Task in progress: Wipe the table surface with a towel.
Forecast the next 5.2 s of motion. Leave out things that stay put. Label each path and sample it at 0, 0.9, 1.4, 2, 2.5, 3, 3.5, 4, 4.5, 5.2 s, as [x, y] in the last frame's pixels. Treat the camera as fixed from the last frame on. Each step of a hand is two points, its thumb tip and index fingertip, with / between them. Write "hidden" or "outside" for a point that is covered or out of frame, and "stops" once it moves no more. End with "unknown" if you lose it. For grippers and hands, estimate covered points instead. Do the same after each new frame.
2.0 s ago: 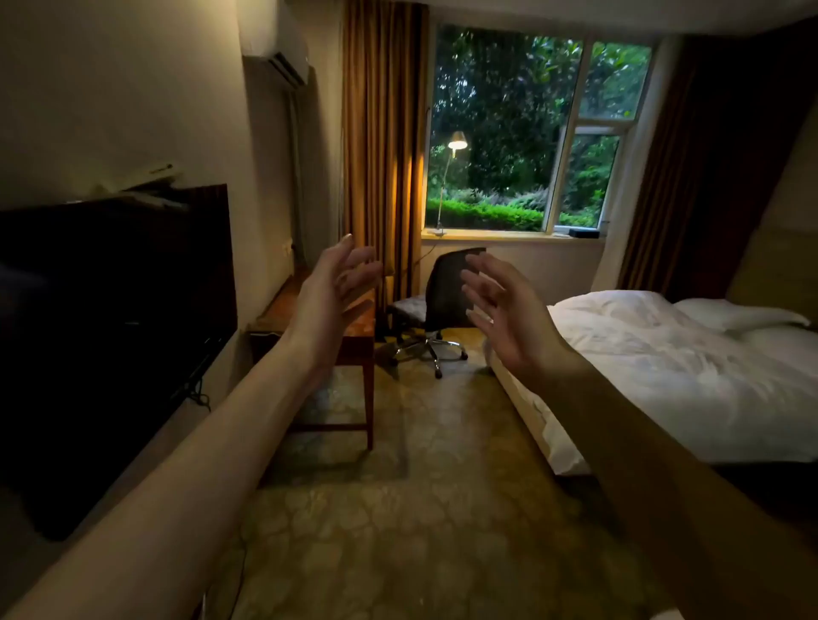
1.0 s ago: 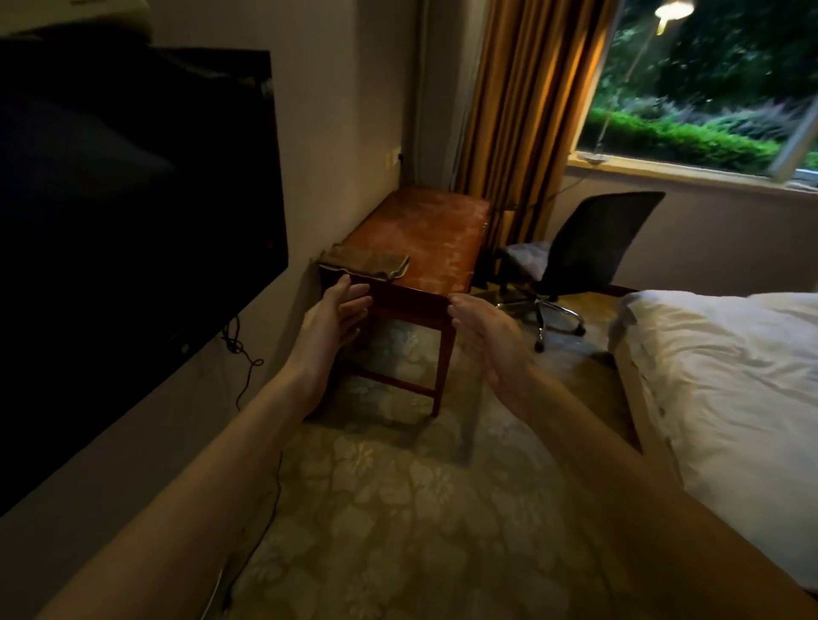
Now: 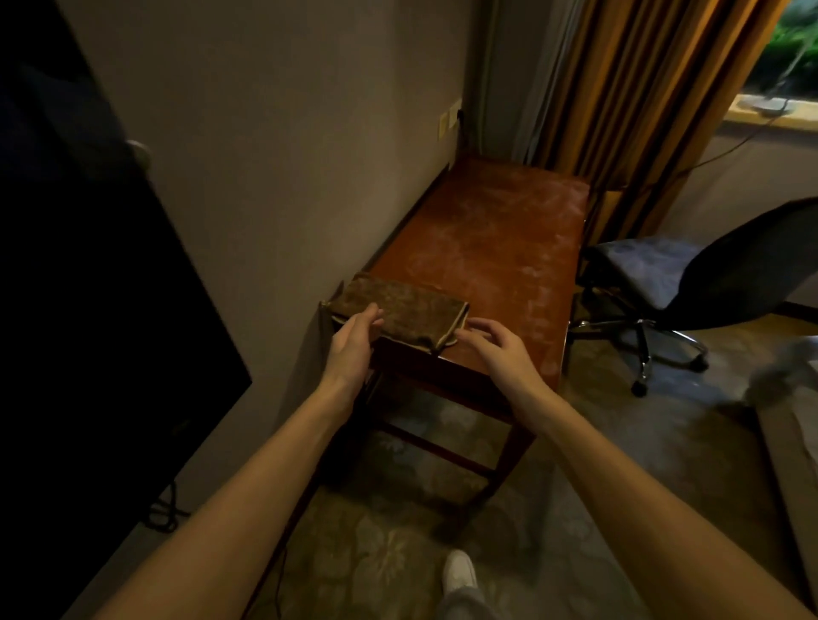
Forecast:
brown towel: [401, 313] [395, 303] [396, 324] [405, 330] [422, 304] [435, 274] [444, 256] [441, 265] [411, 303] [391, 339]
left hand: [371, 306]/[388, 311] [380, 257]/[354, 246] [389, 299]/[382, 279] [396, 301]/[390, 281] [418, 272]/[412, 256] [432, 247]/[425, 231] [442, 231]/[438, 213] [441, 236]/[438, 222] [409, 276]/[407, 260] [393, 314]/[389, 296]
right hand: [456, 327]/[461, 319] [423, 271]/[433, 258] [397, 304]/[411, 294] [402, 311]/[413, 294] [423, 283]/[433, 268] [437, 256]/[445, 242] [451, 234]/[457, 221] [447, 242]/[453, 229] [419, 284]/[422, 268] [400, 328]/[406, 306]

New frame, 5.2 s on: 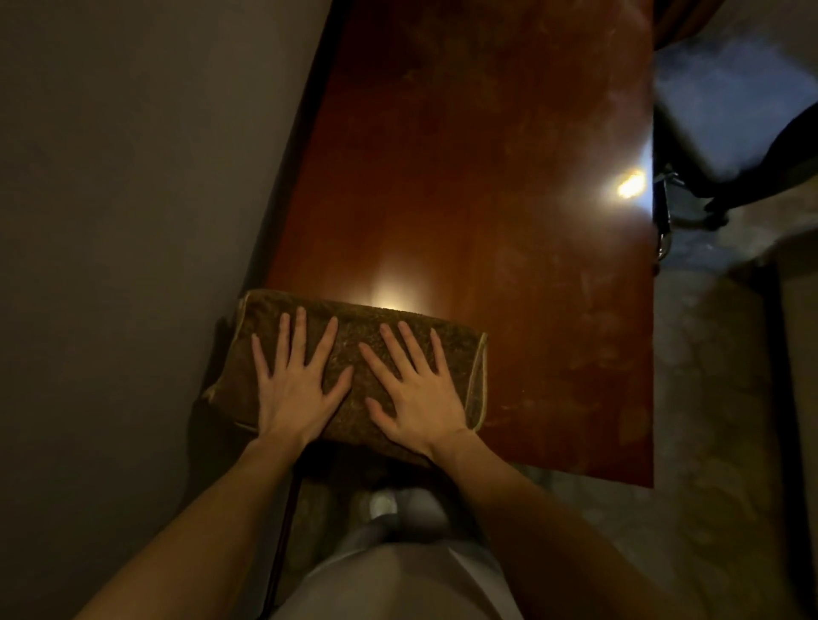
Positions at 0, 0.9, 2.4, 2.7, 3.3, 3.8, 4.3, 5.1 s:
brown towel: [351, 373] [444, 419] [457, 321] [460, 278] [470, 193] [474, 153] [466, 186] [433, 360]
left hand: [347, 369]/[329, 321] [432, 429]/[417, 375] [453, 314]/[439, 266] [456, 271]/[443, 224] [466, 185]/[457, 143] [473, 145]/[464, 105] [458, 182]/[447, 142] [419, 359]/[406, 309]
right hand: [369, 398]/[368, 343] [475, 444]/[465, 396] [475, 329]/[479, 286] [478, 283]/[480, 243] [486, 197]/[490, 163] [493, 156]/[496, 123] [481, 195]/[487, 157] [449, 379]/[457, 327]

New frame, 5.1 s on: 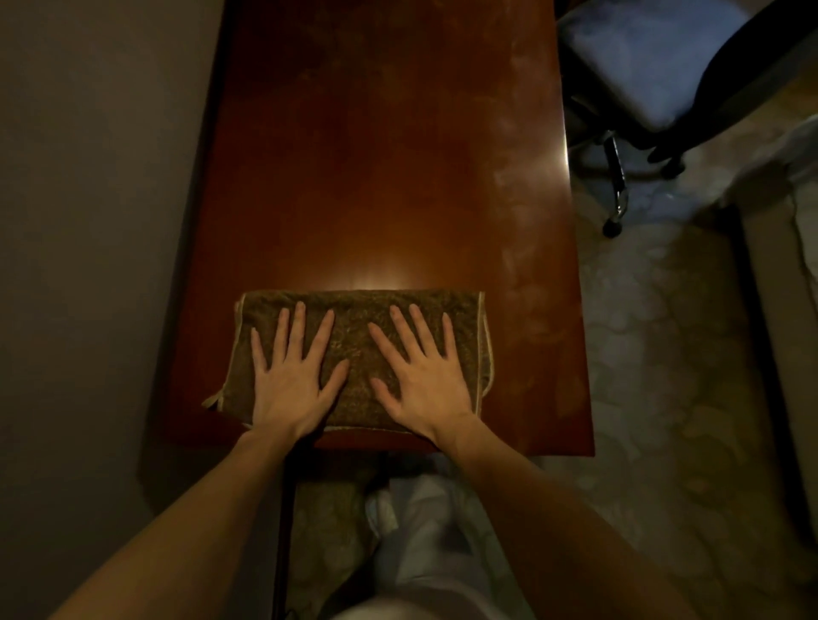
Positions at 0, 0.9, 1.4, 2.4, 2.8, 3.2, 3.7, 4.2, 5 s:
brown towel: [358, 360] [452, 419] [484, 418] [484, 318] [484, 260] [476, 213] [466, 163] [461, 128] [458, 195]
left hand: [343, 362]/[324, 313] [446, 440]/[421, 376] [474, 427]/[461, 371] [480, 314]/[469, 264] [476, 257]/[464, 210] [468, 211]/[455, 165] [456, 162]/[445, 119] [450, 121]/[441, 81] [448, 194]/[432, 152]
right hand: [375, 377]/[378, 324] [483, 444]/[485, 393] [504, 441]/[519, 386] [499, 318]/[519, 273] [496, 265]/[511, 219] [489, 216]/[502, 173] [478, 165]/[491, 125] [471, 125]/[484, 88] [468, 198]/[485, 154]

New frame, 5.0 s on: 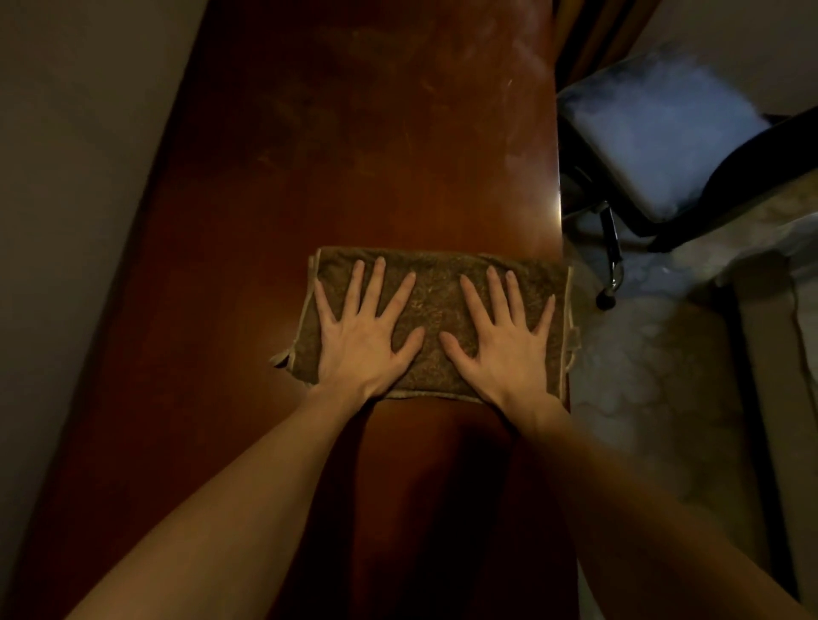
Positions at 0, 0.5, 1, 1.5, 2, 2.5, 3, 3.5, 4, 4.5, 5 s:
brown towel: [433, 326] [419, 484] [339, 598] [314, 534] [274, 396] [253, 307] [249, 244] [256, 196] [266, 145] [272, 106] [269, 125]
left hand: [421, 326]/[406, 272] [406, 486]/[389, 419] [312, 613]/[288, 534] [285, 518]/[240, 469] [247, 384]/[204, 342] [229, 294]/[190, 252] [229, 229]/[199, 186] [238, 175]/[215, 135] [247, 124]/[224, 84] [254, 86]/[231, 48] [255, 103]/[224, 62]
right hand: [446, 332]/[470, 278] [433, 503]/[460, 430] outside/[388, 541] [331, 533]/[349, 453] [289, 396]/[302, 330] [266, 309]/[283, 251] [263, 245]/[284, 194] [266, 194]/[291, 147] [275, 141]/[300, 102] [277, 97]/[302, 62] [272, 122]/[297, 83]

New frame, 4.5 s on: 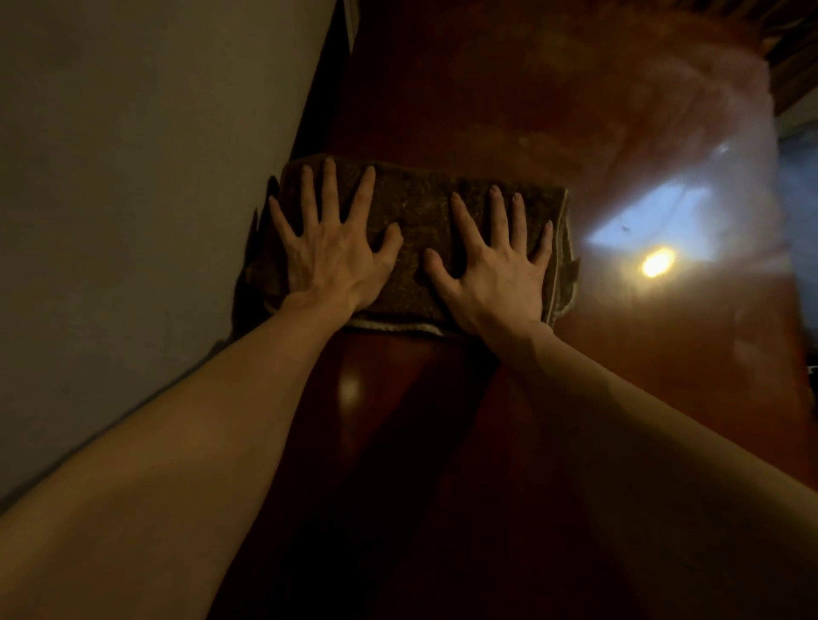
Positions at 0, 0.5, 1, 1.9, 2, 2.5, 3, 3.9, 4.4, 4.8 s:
brown towel: [414, 249] [414, 283] [412, 389] outside outside outside [612, 532] [590, 320] [581, 255] [582, 258]
left hand: [394, 224]/[364, 166] [399, 254]/[358, 191] [404, 360]/[366, 289] outside/[520, 560] outside/[554, 581] outside/[556, 566] [591, 494]/[549, 418] [600, 289]/[547, 232] [593, 229]/[544, 177] [596, 240]/[540, 193]
right hand: [430, 248]/[461, 193] [428, 292]/[460, 231] [439, 419]/[473, 349] outside outside outside/[673, 605] [655, 567]/[662, 471] [626, 335]/[632, 270] [617, 266]/[620, 207] [614, 267]/[614, 204]

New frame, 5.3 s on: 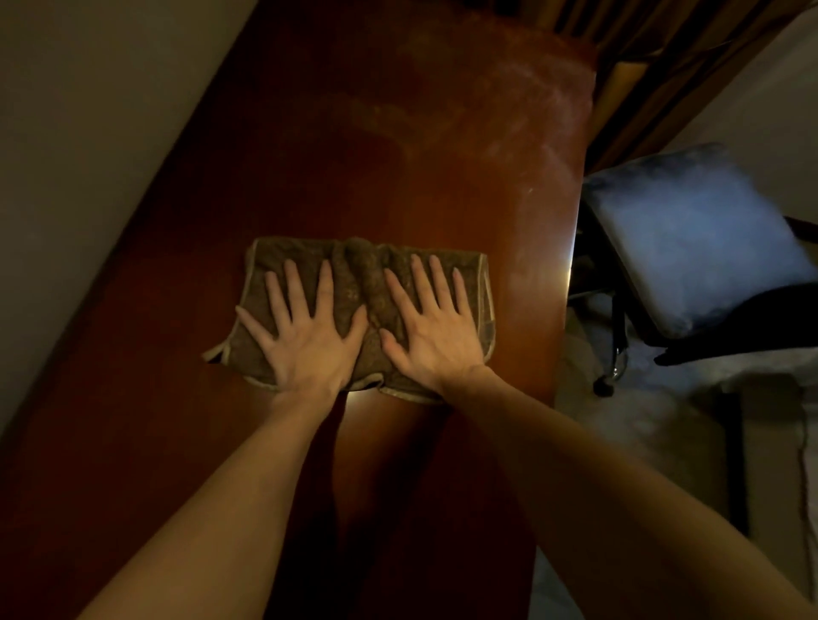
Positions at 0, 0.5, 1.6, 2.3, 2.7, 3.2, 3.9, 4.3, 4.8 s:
brown towel: [363, 318] [368, 450] [433, 441] [472, 271] [480, 233] [482, 193] [489, 167] [486, 220] [479, 301]
left hand: [360, 307]/[318, 264] [367, 441]/[324, 387] [446, 418]/[407, 360] [486, 250]/[456, 204] [487, 210]/[460, 167] [486, 170]/[461, 129] [484, 147]/[455, 106] [483, 215]/[437, 177] [470, 320]/[412, 285]
right hand: [382, 331]/[394, 274] [393, 465]/[410, 398] [459, 431]/[488, 380] [496, 261]/[521, 220] [499, 221]/[524, 183] [498, 181]/[521, 147] [497, 156]/[518, 122] [490, 212]/[498, 168] [492, 310]/[503, 247]

